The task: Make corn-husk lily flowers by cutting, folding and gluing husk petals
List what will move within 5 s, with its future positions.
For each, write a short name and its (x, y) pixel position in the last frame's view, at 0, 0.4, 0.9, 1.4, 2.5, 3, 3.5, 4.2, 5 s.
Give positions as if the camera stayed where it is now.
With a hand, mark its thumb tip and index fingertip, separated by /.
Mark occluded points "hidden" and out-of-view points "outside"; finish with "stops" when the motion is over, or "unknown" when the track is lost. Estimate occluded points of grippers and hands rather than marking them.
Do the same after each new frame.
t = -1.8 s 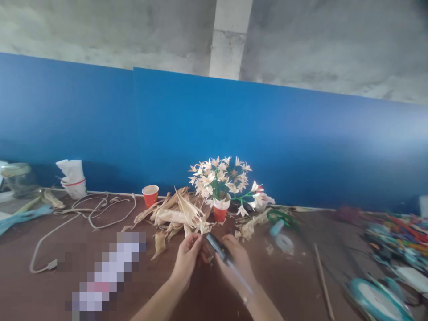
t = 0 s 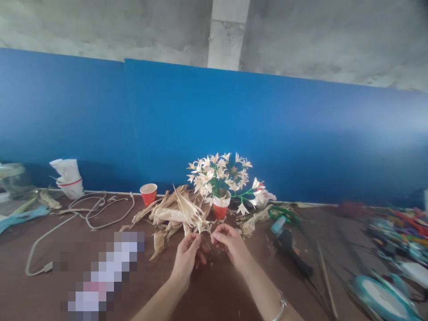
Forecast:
small corn-husk lily flower: (201, 227) (205, 232) (206, 232) (206, 233) (206, 234) (206, 235) (209, 240) (206, 240) (204, 240)
left hand: (202, 235)/(201, 242) (206, 239)/(206, 247) (207, 239)/(207, 248) (208, 239)/(207, 249) (210, 241)/(206, 250) (209, 240)/(206, 249) (212, 246)/(208, 244) (203, 244)/(203, 242) (198, 246)/(201, 246)
right hand: (214, 233)/(217, 235) (211, 235)/(211, 236) (212, 235)/(211, 237) (212, 237)/(212, 240) (212, 239)/(211, 241) (215, 229)/(215, 238) (211, 238)/(216, 247) (208, 237)/(212, 249) (203, 246)/(206, 253)

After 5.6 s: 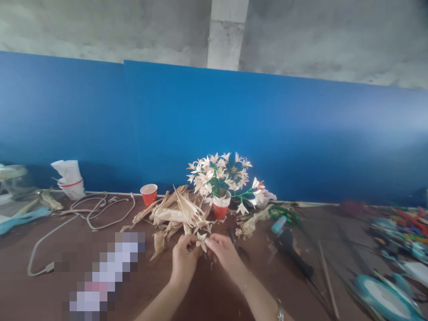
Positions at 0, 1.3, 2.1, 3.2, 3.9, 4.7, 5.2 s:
left hand: (198, 247)/(200, 247) (206, 250)/(205, 243) (201, 252)/(203, 250) (202, 251)/(203, 251) (203, 246)/(202, 248) stops
right hand: (205, 239)/(207, 251) (210, 237)/(211, 243) (209, 242)/(210, 247) (209, 242)/(208, 247) (209, 236)/(206, 244) (208, 241)/(209, 247) (207, 242)/(209, 248)

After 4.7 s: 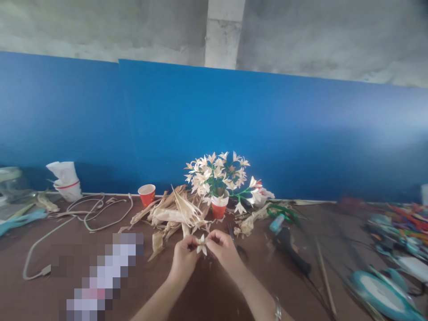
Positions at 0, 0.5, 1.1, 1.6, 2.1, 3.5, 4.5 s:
small corn-husk lily flower: (201, 244) (201, 245) (201, 246) (209, 261) (212, 261) (206, 241) (210, 247)
left hand: (203, 247)/(200, 250) (203, 247)/(200, 250) (202, 248)/(199, 252) (200, 254)/(203, 261) (202, 255)/(207, 265) (214, 253)/(207, 250) (214, 256)/(209, 256)
right hand: (206, 241)/(207, 246) (205, 241)/(207, 247) (208, 237)/(207, 239) (209, 248)/(209, 252) (210, 250)/(213, 256) (208, 241)/(208, 245) (210, 238)/(210, 249)

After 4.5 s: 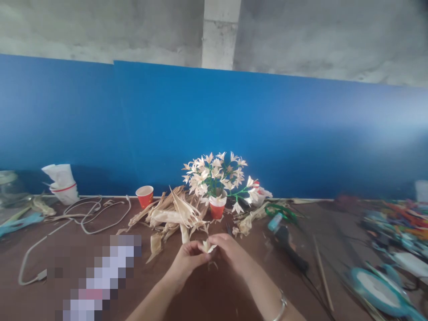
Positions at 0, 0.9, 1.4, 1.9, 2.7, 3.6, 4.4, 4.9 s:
small corn-husk lily flower: (208, 247) (208, 246) (208, 247) (205, 243) (196, 230) (195, 228) (202, 237) (194, 229)
black scissors: hidden hidden hidden hidden (231, 240) (232, 247) (219, 254) (232, 244)
left hand: (212, 256)/(208, 256) (205, 252)/(205, 255) (206, 252)/(205, 257) (202, 248)/(202, 250) (201, 237)/(196, 243) (198, 235)/(196, 239) (204, 245)/(200, 250) (197, 236)/(193, 243)
right hand: (209, 238)/(208, 249) (210, 242)/(210, 247) (209, 241)/(210, 247) (208, 242)/(212, 245) (239, 252)/(236, 245) (241, 261)/(227, 247) (227, 264)/(216, 255) (236, 252)/(227, 244)

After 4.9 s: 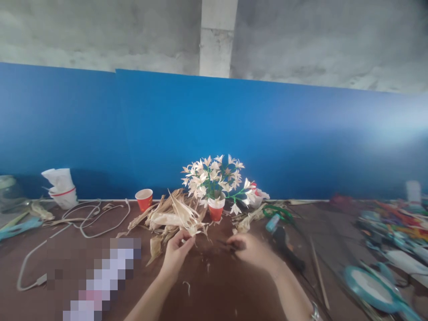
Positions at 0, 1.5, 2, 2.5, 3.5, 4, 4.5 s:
black scissors: (231, 246) (227, 236) (222, 245) (200, 250) (197, 247) (198, 248) (214, 240)
pointed dried corn husk sheet: (183, 211) (181, 205) (168, 219) (172, 235) (175, 238) (183, 236) (191, 233)
left hand: (196, 238)/(193, 245) (180, 209)/(178, 214) (181, 216)/(176, 215) (186, 225)/(184, 228) (188, 230)/(189, 234) unknown
right hand: (234, 254)/(226, 246) (239, 247)/(229, 236) (220, 246)/(218, 249) (195, 259)/(195, 259) (190, 259)/(190, 260) (192, 256)/(193, 257) (202, 245)/(207, 239)

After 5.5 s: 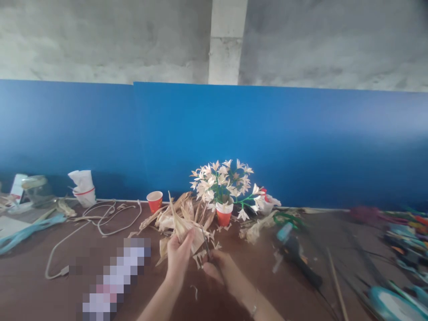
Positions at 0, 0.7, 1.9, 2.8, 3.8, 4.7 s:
black scissors: (207, 251) (207, 253) (210, 259) (213, 263) stops
right hand: (205, 266)/(205, 269) (203, 266)/(205, 270) (205, 271)/(210, 273) (211, 279)/(214, 279) (210, 283)/(212, 284) (206, 279)/(209, 279)

